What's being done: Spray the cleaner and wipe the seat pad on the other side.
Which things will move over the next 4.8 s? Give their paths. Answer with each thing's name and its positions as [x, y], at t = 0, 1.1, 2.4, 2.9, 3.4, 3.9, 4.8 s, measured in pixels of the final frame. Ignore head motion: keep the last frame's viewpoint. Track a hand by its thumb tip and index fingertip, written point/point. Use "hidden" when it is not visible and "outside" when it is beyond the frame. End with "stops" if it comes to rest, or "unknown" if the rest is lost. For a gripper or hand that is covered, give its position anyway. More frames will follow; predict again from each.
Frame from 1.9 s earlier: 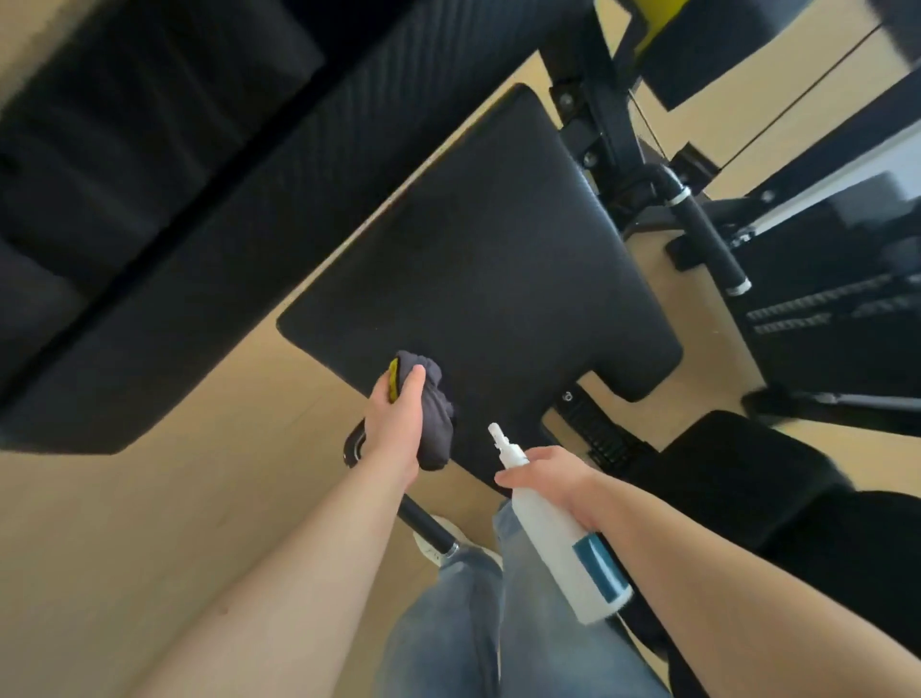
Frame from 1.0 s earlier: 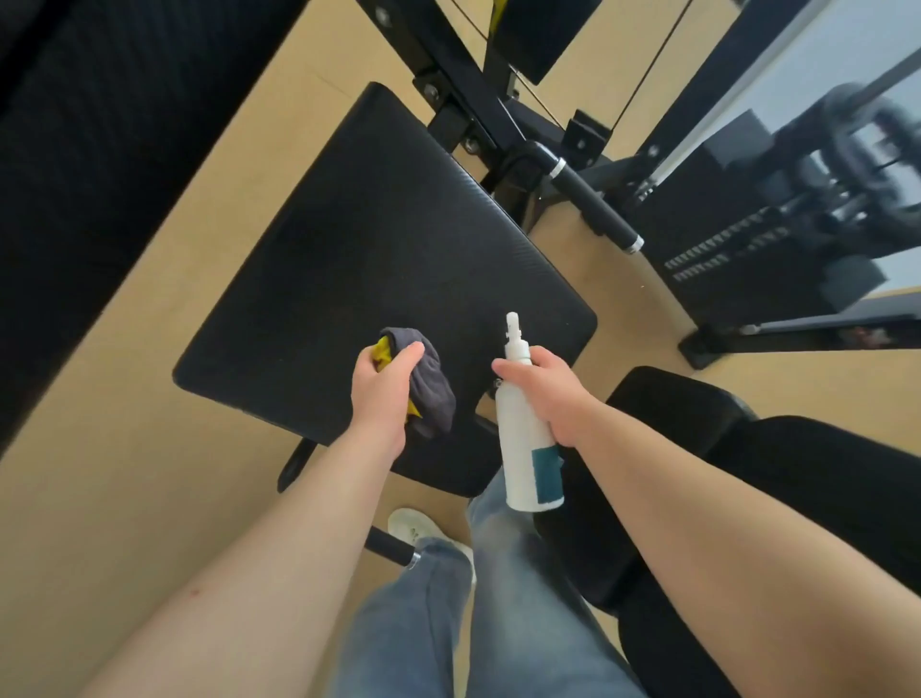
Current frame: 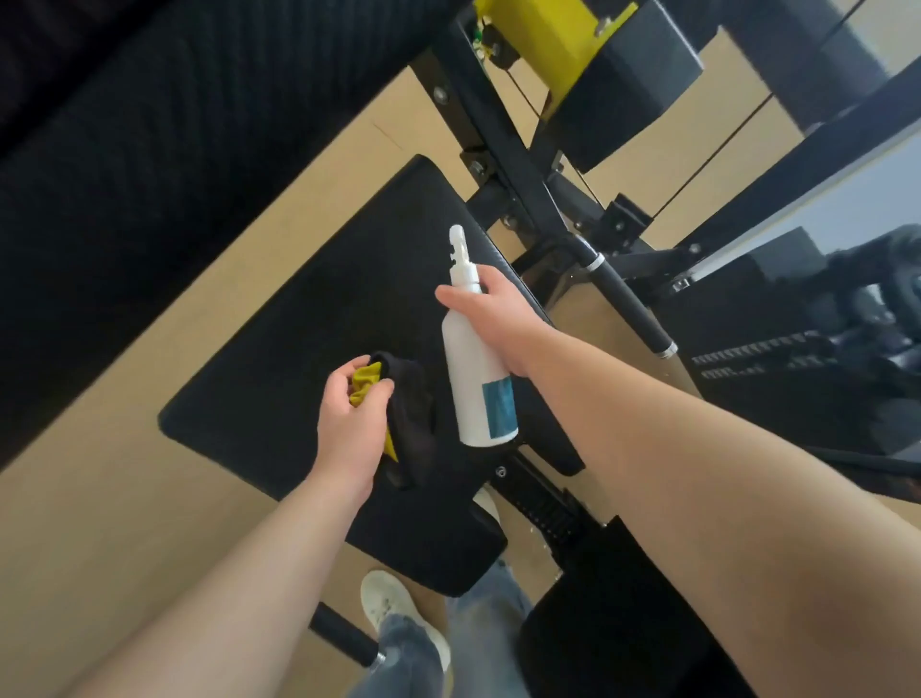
white spray bottle with teal label: [476, 355] [403, 508] [540, 400] [529, 369] [534, 460] [540, 495] [588, 525]
dark grey and yellow cleaning cloth: [397, 414] [313, 530] [439, 318] [434, 260] [402, 301] [505, 339] [583, 423]
left hand: [381, 372]/[366, 349] [267, 459]/[299, 476] [481, 326]/[479, 275] [487, 257]/[475, 205] [432, 307]/[415, 258] [554, 356]/[558, 326] [598, 459]/[623, 434]
right hand: [436, 288]/[454, 279] [321, 476]/[328, 459] [508, 339]/[517, 349] [509, 301]/[515, 304] [512, 391]/[514, 386] [560, 429]/[570, 422] [624, 464]/[630, 458]

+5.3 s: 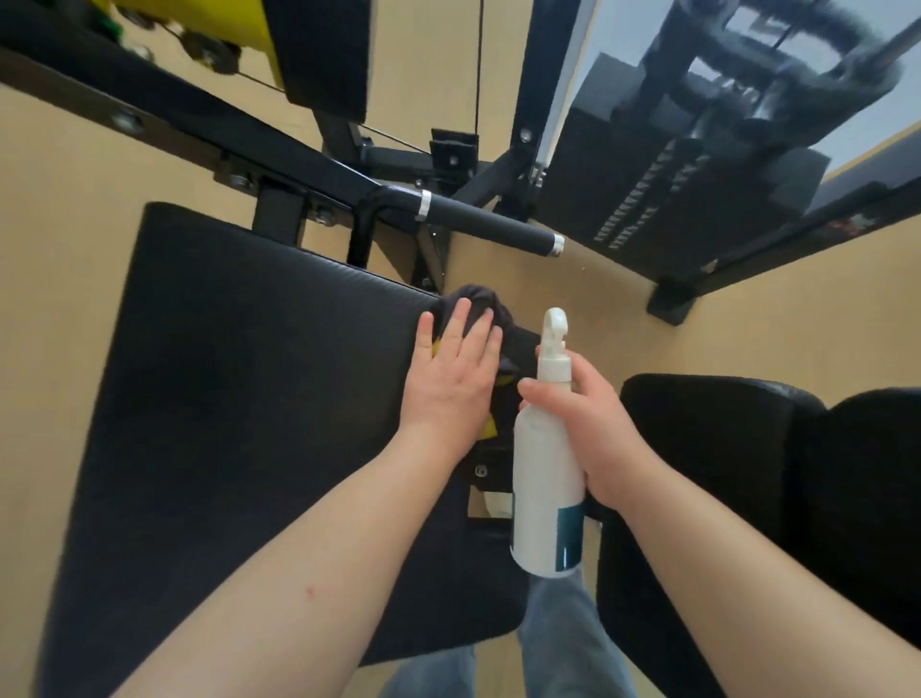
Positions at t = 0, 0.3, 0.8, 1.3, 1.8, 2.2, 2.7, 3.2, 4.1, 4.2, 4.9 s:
white spray bottle with teal label: [548, 463] [483, 440] [435, 425] [385, 409] [367, 431] [327, 558] outside [342, 693] [419, 523] [427, 516] [502, 508]
dark grey and yellow cleaning cloth: [469, 355] [345, 302] [190, 258] [169, 290] [167, 339] [137, 481] [96, 660] [85, 643] [330, 462] [274, 420] [430, 430]
left hand: [480, 372]/[495, 312] [349, 321]/[346, 251] [149, 213]/[113, 200] [123, 264]/[110, 273] [114, 302]/[108, 310] [69, 460]/[78, 476] [38, 663]/[24, 651] [23, 652]/[28, 605] [356, 487]/[352, 424] [299, 438]/[278, 374] [465, 442]/[458, 390]
right hand: [516, 382]/[534, 347] [429, 369]/[447, 323] [367, 369]/[370, 320] [314, 362]/[314, 313] [282, 404]/[268, 348] [238, 532]/[205, 480] [230, 677]/[209, 621] [248, 643]/[259, 621] [368, 445]/[367, 423] [375, 442]/[374, 416] [465, 433]/[460, 408]

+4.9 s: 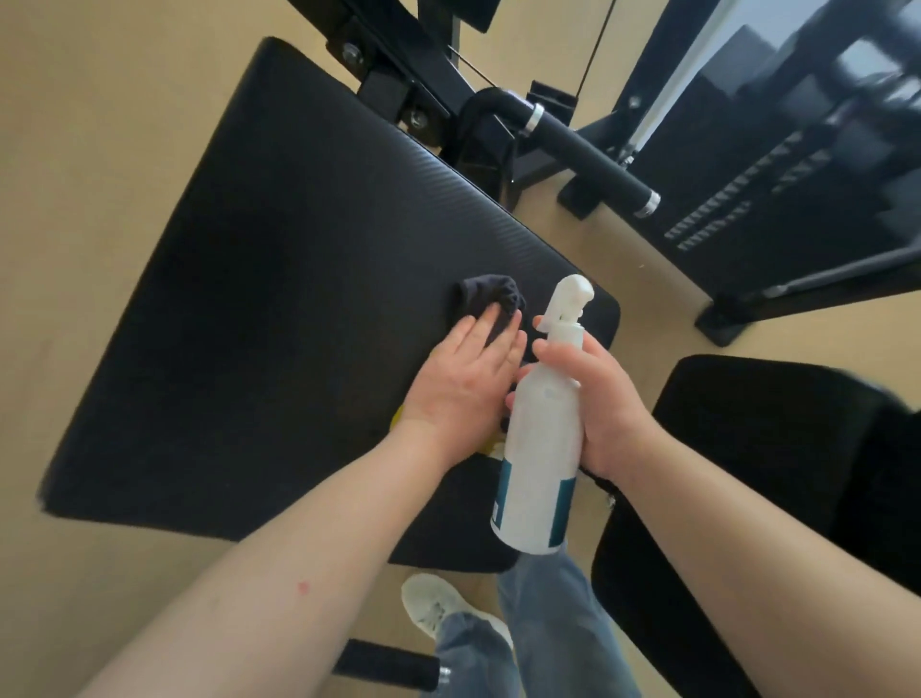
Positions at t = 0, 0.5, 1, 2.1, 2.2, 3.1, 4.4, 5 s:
white spray bottle with teal label: [544, 433] [525, 529] [439, 695] outside outside outside outside outside
dark grey and yellow cleaning cloth: [476, 354] [435, 469] [132, 424] [458, 480] [490, 490] [518, 520] [114, 456] [133, 470]
left hand: [509, 375]/[515, 322] [449, 516]/[464, 449] [139, 405]/[87, 354] [495, 526]/[500, 466] [524, 535]/[539, 480] [537, 555]/[566, 506] [65, 452]/[49, 433] [190, 437]/[143, 391]
right hand: [529, 347]/[524, 329] [499, 436]/[504, 400] [387, 594]/[396, 542] [535, 668]/[548, 615] [547, 670]/[559, 623] [555, 640]/[563, 580] [313, 657]/[318, 604] [341, 641]/[352, 600]

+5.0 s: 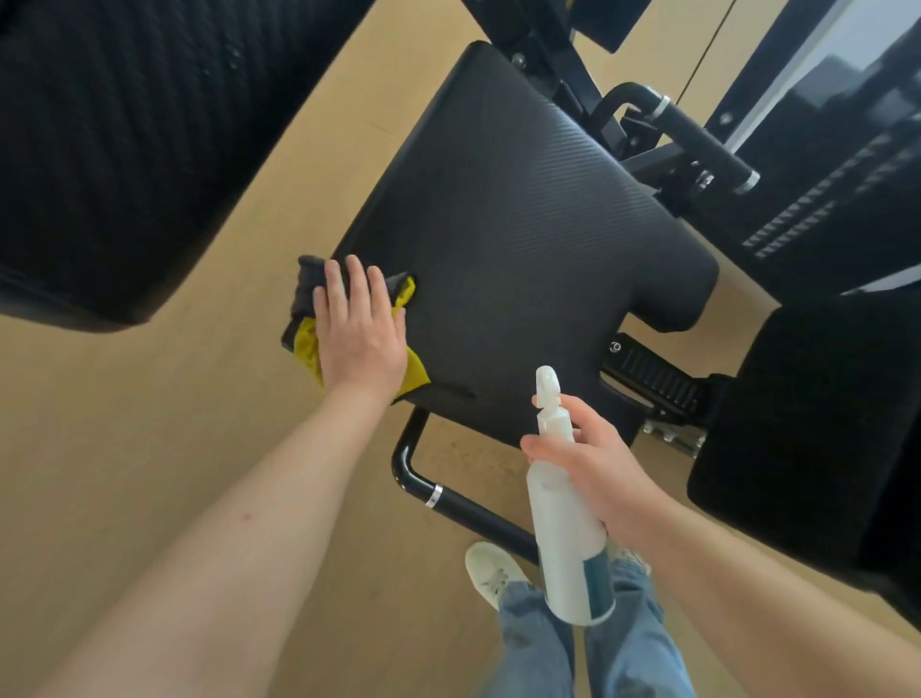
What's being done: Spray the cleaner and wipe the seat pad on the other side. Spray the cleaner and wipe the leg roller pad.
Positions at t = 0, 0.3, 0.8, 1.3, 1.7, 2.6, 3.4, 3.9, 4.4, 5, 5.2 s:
white spray bottle with teal label: [566, 511] [586, 530] [637, 592] outside outside outside outside outside outside outside outside
dark grey and yellow cleaning cloth: [350, 327] [454, 368] [573, 466] [459, 493] [194, 581] outside outside outside outside outside outside
left hand: [394, 306]/[364, 272] [517, 390]/[518, 370] [561, 412]/[578, 430] [438, 425]/[466, 419] [139, 527]/[205, 504] outside outside outside outside outside outside
right hand: [519, 437]/[533, 401] [541, 454]/[550, 418] [586, 498]/[598, 456] [512, 602]/[522, 489] [148, 649]/[185, 593] outside outside outside outside outside outside

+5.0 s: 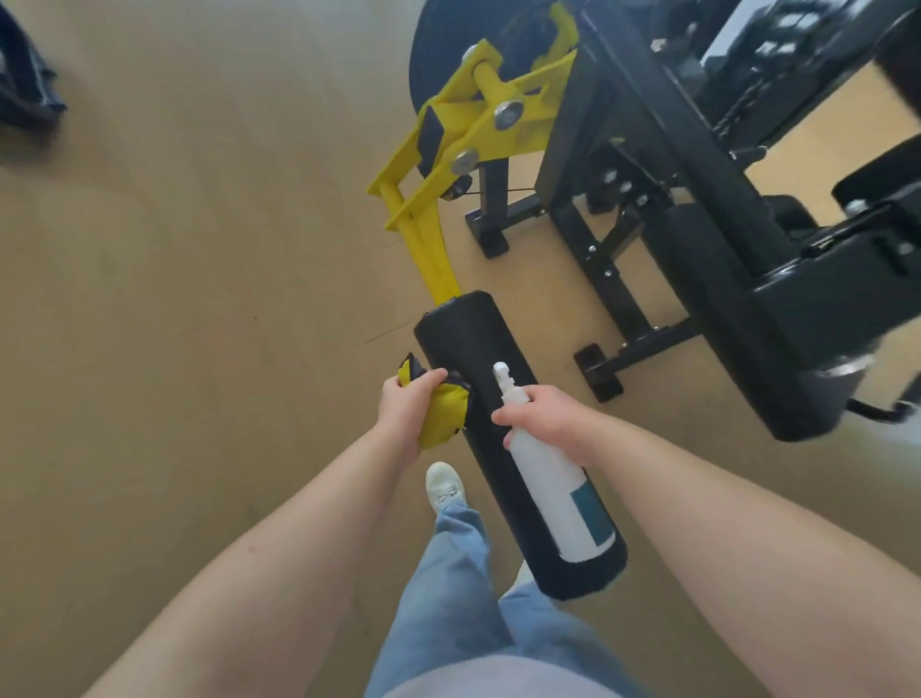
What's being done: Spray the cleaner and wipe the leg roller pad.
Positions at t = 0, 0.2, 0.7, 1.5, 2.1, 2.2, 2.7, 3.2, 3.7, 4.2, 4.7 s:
white spray bottle with teal label: [554, 476] [573, 521] [676, 667] outside outside [731, 693] [713, 667] [634, 555] [579, 486] [570, 498] [621, 566]
dark grey and yellow cleaning cloth: [439, 404] [450, 432] [520, 519] [597, 556] [614, 559] [608, 557] [598, 543] [535, 448] [484, 349] [459, 337] [506, 377]
left hand: [448, 364]/[416, 376] [467, 388]/[430, 401] [518, 480]/[488, 471] [631, 572]/[625, 526] [615, 599]/[632, 554] [628, 607]/[642, 566] [621, 574]/[628, 546] [566, 471]/[580, 448] [507, 365]/[517, 347] [483, 281]/[479, 274] [530, 399]/[541, 393]
right hand: [494, 414]/[501, 414] [518, 448]/[526, 446] [593, 594]/[599, 573] [662, 633]/[658, 611] [667, 617]/[660, 598] [664, 606]/[658, 588] [648, 580]/[648, 559] [581, 475]/[588, 460] [535, 414]/[542, 399] [534, 424]/[542, 406] [585, 480]/[590, 457]

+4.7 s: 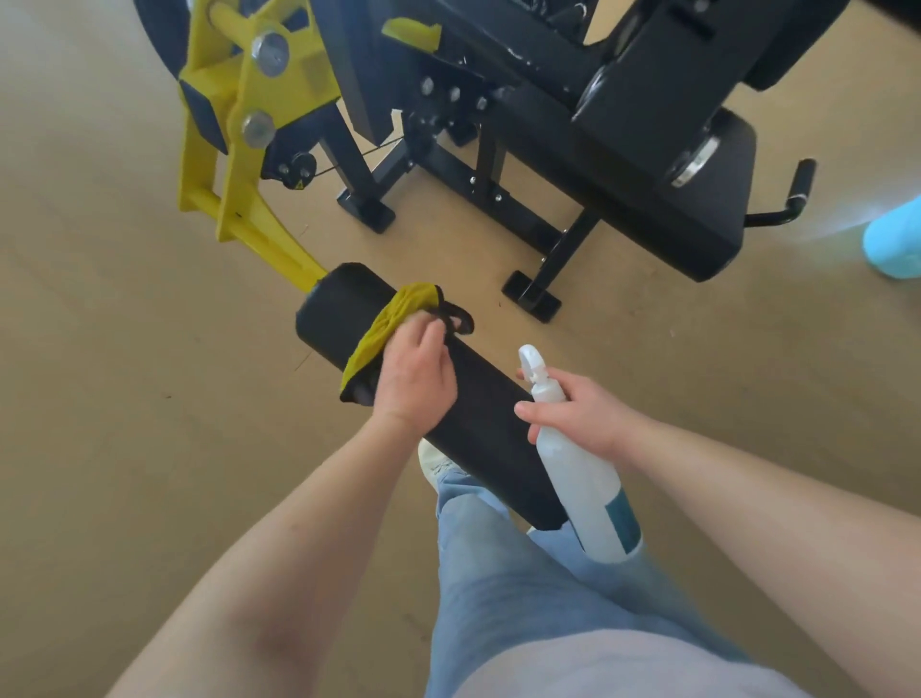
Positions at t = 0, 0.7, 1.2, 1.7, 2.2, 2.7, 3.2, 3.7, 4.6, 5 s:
white spray bottle with teal label: [581, 468] [567, 459] [552, 428] [635, 460] [695, 479] [630, 442] [510, 386] [466, 368] [551, 439] [669, 503]
dark grey and yellow cleaning cloth: [399, 337] [370, 323] [374, 320] [443, 369] [553, 470] [504, 420] [405, 347] [336, 331] [320, 329] [413, 381]
left hand: [432, 348]/[442, 337] [363, 281]/[341, 253] [391, 286]/[381, 270] [492, 374]/[490, 374] [624, 505]/[616, 474] [523, 403]/[492, 395] [404, 316]/[382, 319] [314, 301]/[305, 307] [301, 316]/[298, 332] [392, 340]/[377, 349]
right hand: [514, 402]/[514, 377] [495, 401]/[494, 370] [487, 372]/[486, 347] [573, 400]/[567, 370] [626, 419]/[613, 386] [556, 387]/[547, 363] [441, 335]/[437, 312] [396, 314]/[397, 299] [476, 404]/[479, 400] [580, 459]/[576, 452]

